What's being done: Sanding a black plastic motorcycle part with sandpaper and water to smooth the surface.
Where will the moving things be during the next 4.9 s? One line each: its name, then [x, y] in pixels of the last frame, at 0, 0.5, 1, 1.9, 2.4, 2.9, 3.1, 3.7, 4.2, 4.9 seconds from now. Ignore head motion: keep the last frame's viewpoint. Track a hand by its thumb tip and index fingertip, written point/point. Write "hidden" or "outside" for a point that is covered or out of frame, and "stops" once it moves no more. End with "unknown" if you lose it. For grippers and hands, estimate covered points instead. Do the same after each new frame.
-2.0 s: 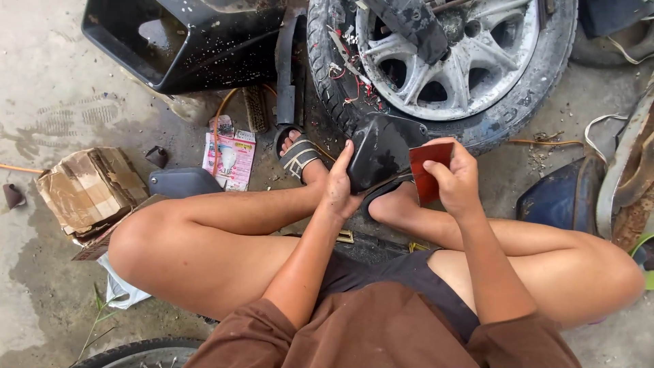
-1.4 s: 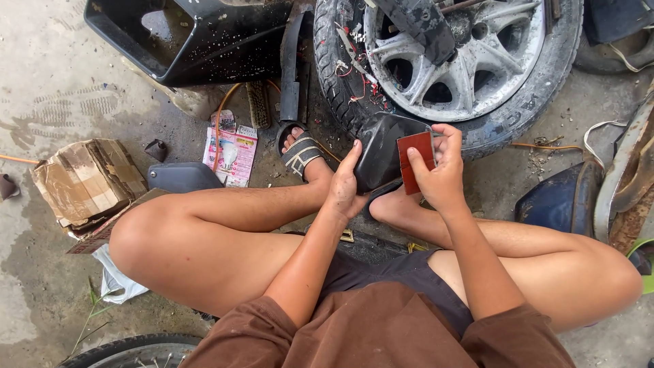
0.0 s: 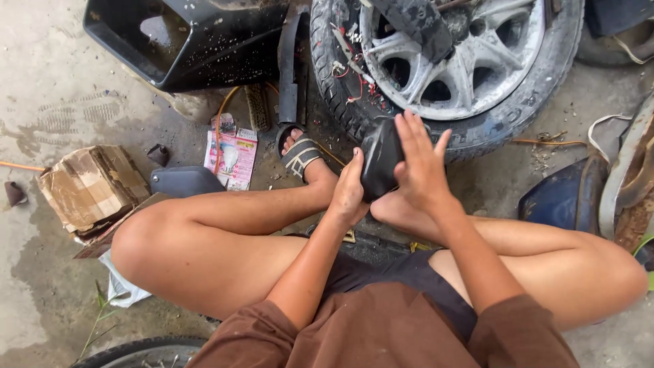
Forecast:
black plastic motorcycle cover: [383, 156] [386, 158] [391, 161] [387, 158] [389, 157] [382, 157] [361, 141] [309, 118] [334, 117] [400, 150]
red-brown sandpaper piece: hidden hidden hidden [383, 146] [371, 149] [389, 170] [362, 156] hidden hidden [426, 144]
left hand: [357, 143]/[383, 156] [357, 147]/[388, 161] [391, 152]/[390, 173] [352, 151]/[381, 158] [345, 141]/[373, 150] [347, 140]/[372, 159] [343, 148]/[367, 154] [319, 144]/[332, 127] [353, 149]/[358, 131] [367, 143]/[387, 147]
right hand: [393, 178]/[390, 125] [401, 164]/[392, 116] [411, 159]/[401, 115] [381, 185]/[378, 136] [365, 210]/[367, 149] [373, 192]/[375, 140] [371, 215]/[359, 148] [352, 166]/[320, 118] [373, 158]/[345, 114] [456, 136]/[460, 107]

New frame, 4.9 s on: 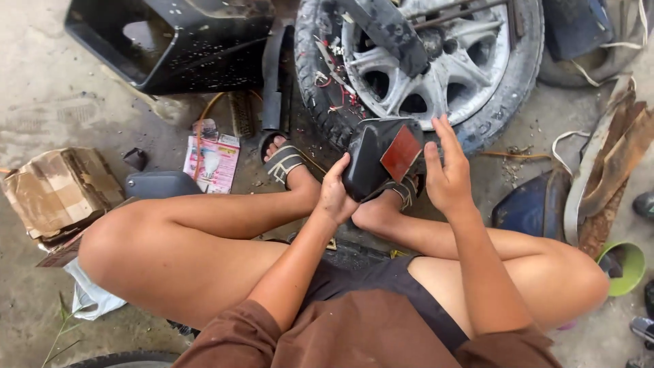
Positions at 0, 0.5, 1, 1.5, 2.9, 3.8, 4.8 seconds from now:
red-brown sandpaper piece: [401, 152] [397, 150] [396, 158] [368, 174] [385, 154] [369, 179] [371, 174]
left hand: [345, 150]/[364, 155] [344, 149]/[363, 151] [348, 150]/[364, 154] [348, 151]/[368, 157] [361, 154]/[384, 156] [348, 159]/[364, 165] [355, 159]/[361, 164]
right hand: [428, 144]/[432, 117] [401, 145]/[404, 123] [390, 151]/[395, 128] [371, 169]/[375, 135] [384, 155]/[396, 122] [366, 173]/[385, 139] [369, 176]/[386, 141]

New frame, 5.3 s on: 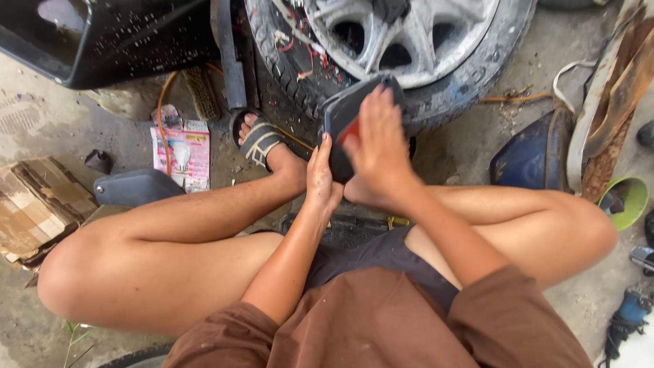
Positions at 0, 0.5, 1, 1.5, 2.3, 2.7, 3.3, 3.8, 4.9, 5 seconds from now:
black plastic motorcycle cover: [356, 123] [356, 126] [357, 128] [352, 125] [370, 126] [366, 125] [371, 126] [371, 127] [371, 119] [365, 125]
red-brown sandpaper piece: [350, 133] [389, 107] [393, 104] [343, 156] [370, 141] [387, 129] [411, 122] [411, 127] [391, 112] [394, 77]
left hand: [326, 134]/[337, 134] [324, 131]/[337, 131] [325, 134]/[343, 132] [308, 133]/[331, 116] [386, 179]/[358, 122] [383, 175]/[354, 119] [379, 170]/[353, 117] [378, 172]/[356, 118] [381, 171]/[350, 119] [385, 170]/[351, 119]
right hand: [345, 141]/[364, 101] [384, 114]/[402, 79] [389, 106]/[407, 77] [341, 162]/[346, 113] [347, 162]/[367, 103] [374, 146]/[372, 106] [425, 128]/[429, 93] [412, 110]/[420, 99] [380, 121]/[368, 96] [392, 105]/[382, 81]

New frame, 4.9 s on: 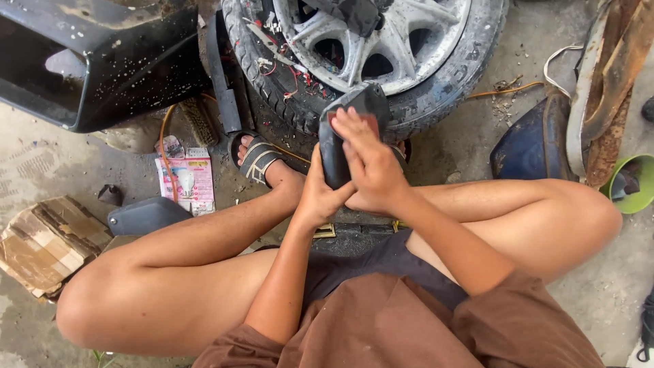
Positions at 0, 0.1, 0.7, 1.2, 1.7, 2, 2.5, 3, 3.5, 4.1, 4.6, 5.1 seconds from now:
black plastic motorcycle cover: [347, 131] [343, 137] [345, 135] [345, 139] [337, 170] [349, 200] [348, 193] [330, 161] [321, 157] [321, 158] [317, 156] [313, 161]
red-brown sandpaper piece: [363, 123] [362, 89] [362, 96] [362, 101] [346, 162] [375, 203] [359, 190] [339, 137] hidden hidden hidden hidden
left hand: [363, 179]/[329, 133] [366, 178]/[329, 132] [370, 178]/[337, 130] [372, 184]/[339, 138] [366, 215]/[334, 160] [375, 250]/[343, 175] [375, 239]/[352, 169] [356, 191]/[333, 145] [307, 153]/[300, 130] [285, 154]/[307, 139] [276, 157]/[302, 148] [261, 158]/[295, 141]
right hand: [353, 132]/[339, 111] [363, 116]/[352, 94] [366, 113]/[357, 93] [358, 124]/[358, 97] [353, 179]/[344, 144] [369, 205]/[368, 174] [368, 196]/[354, 170] [347, 153]/[334, 117] [341, 158]/[327, 112] [341, 192]/[324, 125] [332, 193]/[323, 125] [328, 190]/[320, 127]

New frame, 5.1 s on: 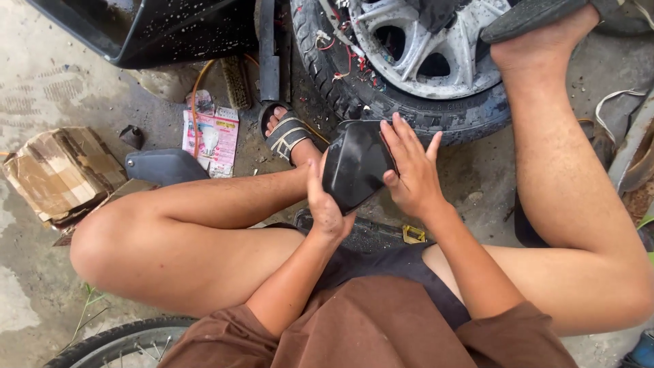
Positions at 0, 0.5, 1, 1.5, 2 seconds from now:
black plastic motorcycle cover: [358, 164] [359, 158] [368, 155] [357, 158] [373, 159]
left hand: [307, 151]/[343, 139] [297, 158]/[339, 147] [306, 163]/[351, 150] [312, 159]/[323, 132] [340, 165]/[343, 129]
right hand: [370, 199]/[372, 130] [350, 234]/[341, 156] [344, 253]/[335, 170] [379, 185]/[377, 126] [374, 216]/[363, 140]

